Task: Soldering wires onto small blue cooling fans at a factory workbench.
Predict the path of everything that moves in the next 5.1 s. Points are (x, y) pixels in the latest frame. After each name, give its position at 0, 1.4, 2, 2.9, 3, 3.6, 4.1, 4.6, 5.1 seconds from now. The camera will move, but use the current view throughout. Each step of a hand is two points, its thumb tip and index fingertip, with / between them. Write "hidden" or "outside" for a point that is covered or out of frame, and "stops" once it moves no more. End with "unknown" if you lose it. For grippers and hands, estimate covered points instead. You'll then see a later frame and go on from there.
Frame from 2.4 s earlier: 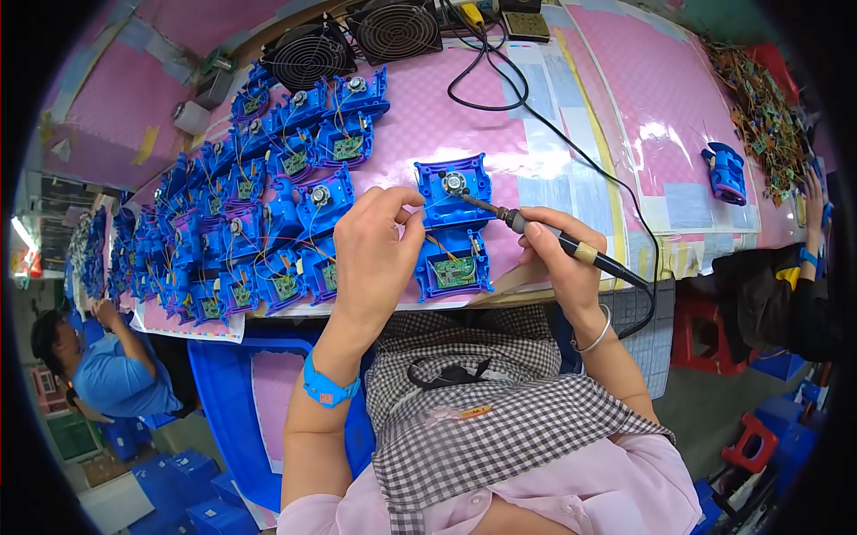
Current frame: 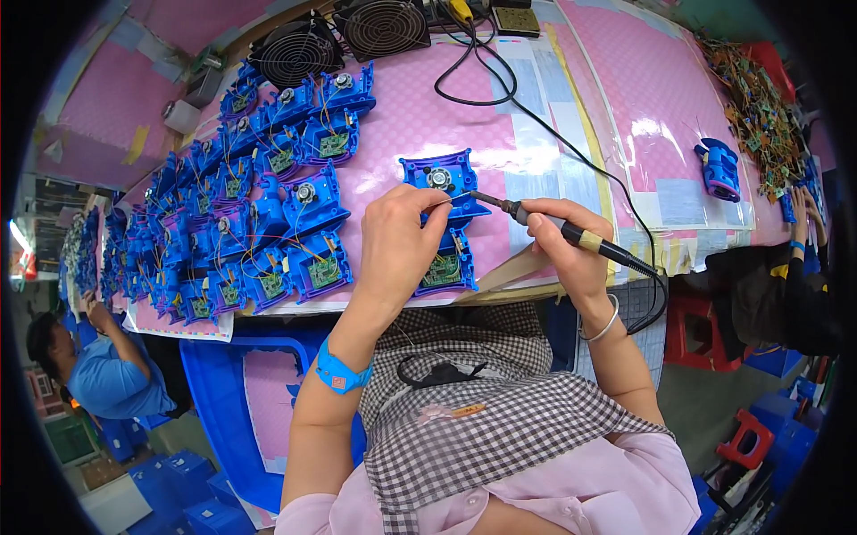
soldering iron: hidden (561, 233) (582, 232) (559, 238) (551, 235) (541, 227) (569, 224) (615, 215) (645, 203)
blue two-piece housing with speaker and circuit board: (447, 222) (447, 222) (447, 222) (447, 222) (447, 222) (447, 222) (447, 222) (447, 222) (453, 198)
left hand: (445, 208)/(442, 201) (445, 206)/(440, 196) (444, 205)/(439, 197) (424, 197)/(418, 195) (432, 197)/(426, 194) (433, 199)/(425, 193) (436, 197)/(430, 193) (424, 197)/(413, 189) (463, 228)/(455, 224)

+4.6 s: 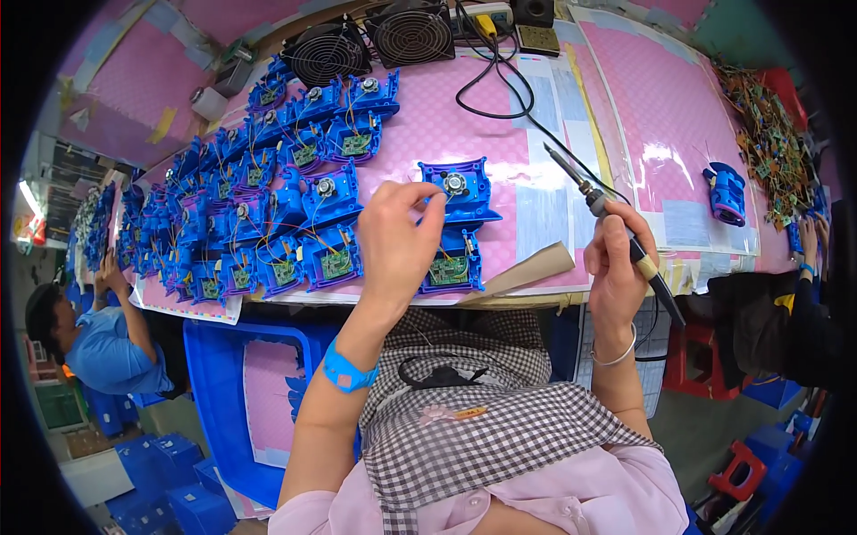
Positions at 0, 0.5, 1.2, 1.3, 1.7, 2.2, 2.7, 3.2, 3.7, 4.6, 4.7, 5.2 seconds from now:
soldering iron: (619, 230) (648, 219) (635, 188) (643, 203) (639, 195) (573, 155) (520, 184) (497, 194) (558, 215) (589, 192) (605, 208) (537, 217)
blue two-piece housing with speaker and circuit board: (455, 223) (463, 205) (197, 87) (216, 78) (229, 91) hidden hidden hidden hidden hidden hidden hidden
blue housing half with speaker: hidden hidden hidden hidden hidden hidden hidden hidden (253, 375) (452, 183) stops
blue housing half with circuit board: hidden hidden hidden hidden hidden hidden hidden hidden (270, 396) (518, 165) (520, 201) (441, 258)
left hand: (436, 201)/(426, 193) (472, 234)/(464, 230) (207, 97)/(210, 96) (229, 80)/(230, 84) (224, 79)/(225, 90) (212, 384)/(219, 388) (307, 354)/(299, 367) (315, 356)/(310, 355) (259, 375)/(246, 354) (454, 205)/(428, 170) (432, 207)/(408, 174) (266, 320)/(275, 328)
right hand: (607, 220)/(601, 202) (649, 208)/(642, 187) (629, 179)/(623, 164) (635, 194)/(629, 179) (632, 187)/(625, 177) (571, 150)/(555, 134) (520, 186)/(508, 164) (497, 193)/(485, 174) (544, 205)/(530, 182) (540, 184)/(568, 191) (557, 191)/(584, 204) (485, 219)/(513, 220)

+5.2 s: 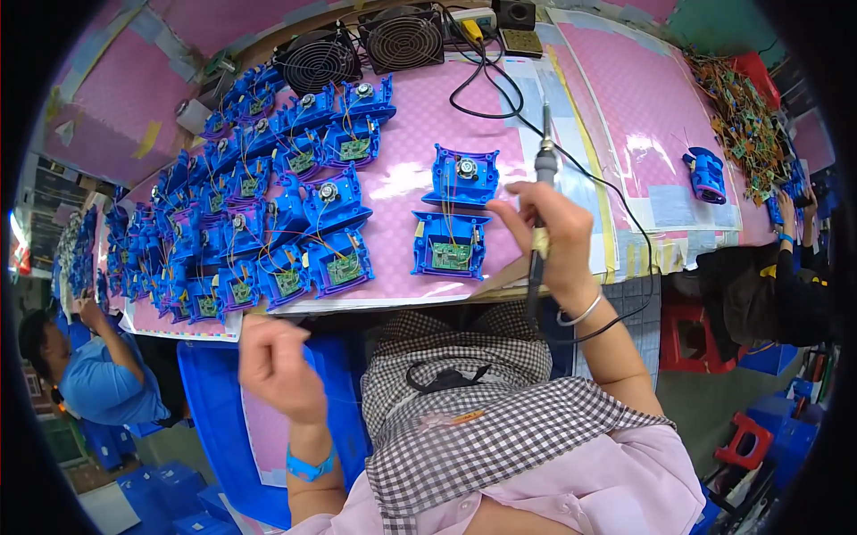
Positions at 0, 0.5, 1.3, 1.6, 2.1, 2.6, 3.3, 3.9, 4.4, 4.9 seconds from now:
soldering iron: (542, 207) (544, 226) (555, 234) (553, 232) (554, 235) (577, 228) stops
left hand: (282, 326)/(292, 334) (386, 272)/(399, 260) (435, 205)/(440, 197) (435, 205)/(440, 196) (436, 203)/(442, 193) (451, 207)/(454, 197) (443, 205)/(444, 195) (448, 198)/(438, 190) (465, 208)/(462, 199) (464, 206)/(462, 201)
right hand: (493, 213)/(520, 211) (508, 230)/(517, 222) (532, 225)/(524, 211) (531, 222)/(521, 208) (530, 222)/(522, 210) (554, 214)/(546, 204) stops

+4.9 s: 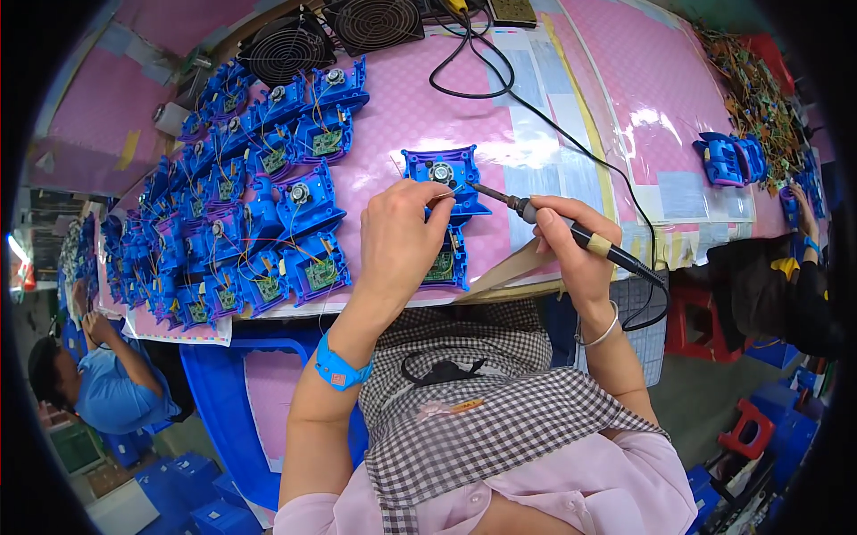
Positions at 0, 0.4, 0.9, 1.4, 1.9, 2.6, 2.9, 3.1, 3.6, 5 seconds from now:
soldering iron: (569, 226) (578, 228) (561, 234) (559, 232) (554, 230) (541, 229) (577, 227) (585, 228) (589, 227) (709, 201)
left hand: (447, 201)/(444, 194) (430, 197)/(422, 186) (422, 197)/(416, 187) (416, 200)/(405, 186) (419, 191)/(409, 184) (424, 202)/(423, 190) (424, 199)/(423, 189) (427, 199)/(425, 189) (419, 187)/(402, 170) (134, 287)/(133, 282)
right hand: (542, 214)/(535, 199) (552, 214)/(546, 198) (533, 223)/(528, 206) (527, 220)/(522, 201) (524, 218)/(519, 200) (514, 218)/(508, 202) (552, 214)/(544, 198) (562, 214)/(555, 199) (564, 217)/(558, 200) (704, 191)/(702, 168)

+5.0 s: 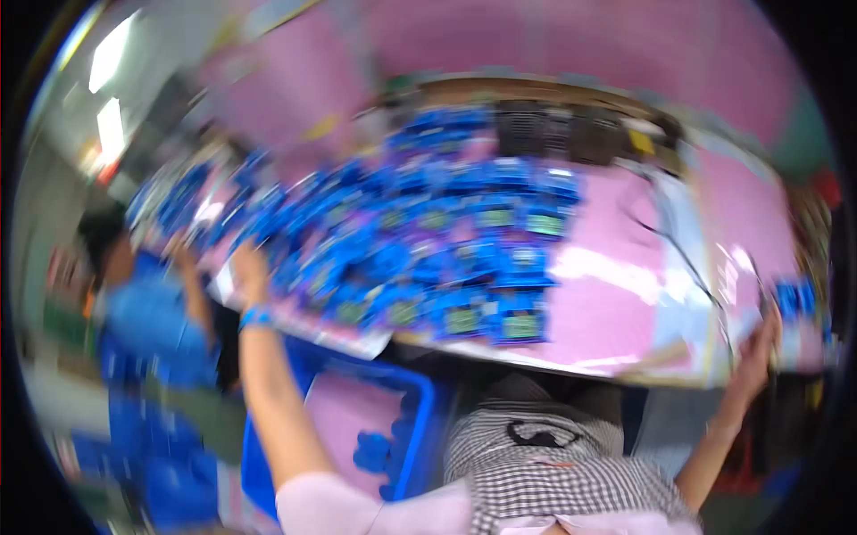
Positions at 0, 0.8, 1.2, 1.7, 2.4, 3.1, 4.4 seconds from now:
soldering iron: (769, 328) (771, 323) (690, 306) (707, 285) (686, 301) (688, 338) (675, 331)
blue housing half with speaker: (790, 300) (778, 294) (678, 285) (678, 280) (666, 273) (618, 284) (618, 284)
blue housing half with circuit board: hidden (764, 279) (654, 300) (642, 303) (617, 333) (627, 335) (627, 335)
left hand: (252, 249)/(251, 244) (257, 401)/(278, 441) (607, 332)/(600, 344) (614, 299)/(601, 296) (596, 336)/(574, 346) (582, 292)/(582, 290) (598, 293)/(597, 287)
right hand: (767, 320)/(768, 305) (761, 307)/(777, 306) (662, 311)/(684, 298) (681, 282)/(696, 282) (672, 298)/(679, 299) (675, 331)/(671, 325) (667, 319)/(657, 312)

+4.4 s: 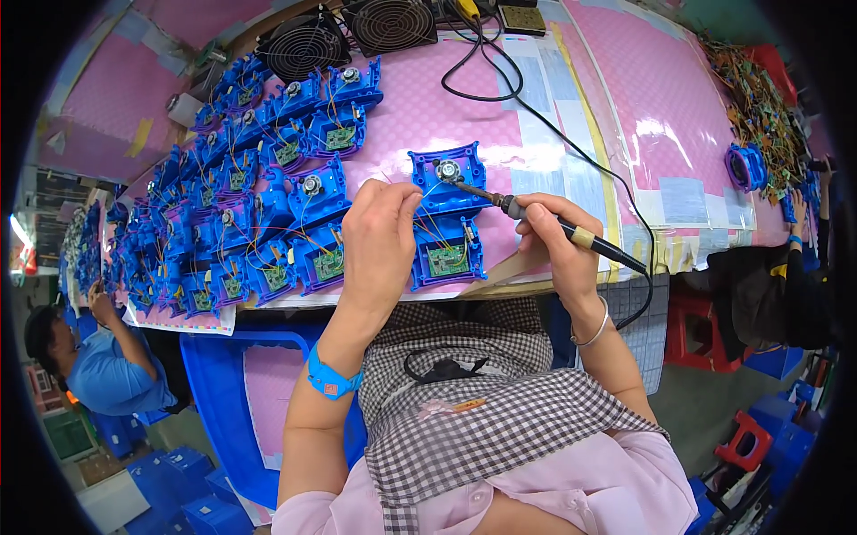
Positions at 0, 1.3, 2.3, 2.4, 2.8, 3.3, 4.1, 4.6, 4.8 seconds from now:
soldering iron: (552, 222) (568, 212) (568, 213) (568, 212) (574, 213) (567, 213) (580, 214) (569, 218) (569, 221)
left hand: (416, 197)/(414, 190) (451, 197)/(450, 190) (411, 196)/(403, 186) (418, 200)/(411, 197) (455, 196)/(449, 185) stops
right hand: (532, 209)/(518, 200) (539, 205)/(535, 192) (540, 206)/(536, 195) (540, 207)/(536, 195) (545, 204)/(542, 191) (540, 205)/(536, 193) (550, 205)/(547, 191) (540, 211)/(537, 197) (541, 212)/(538, 197)

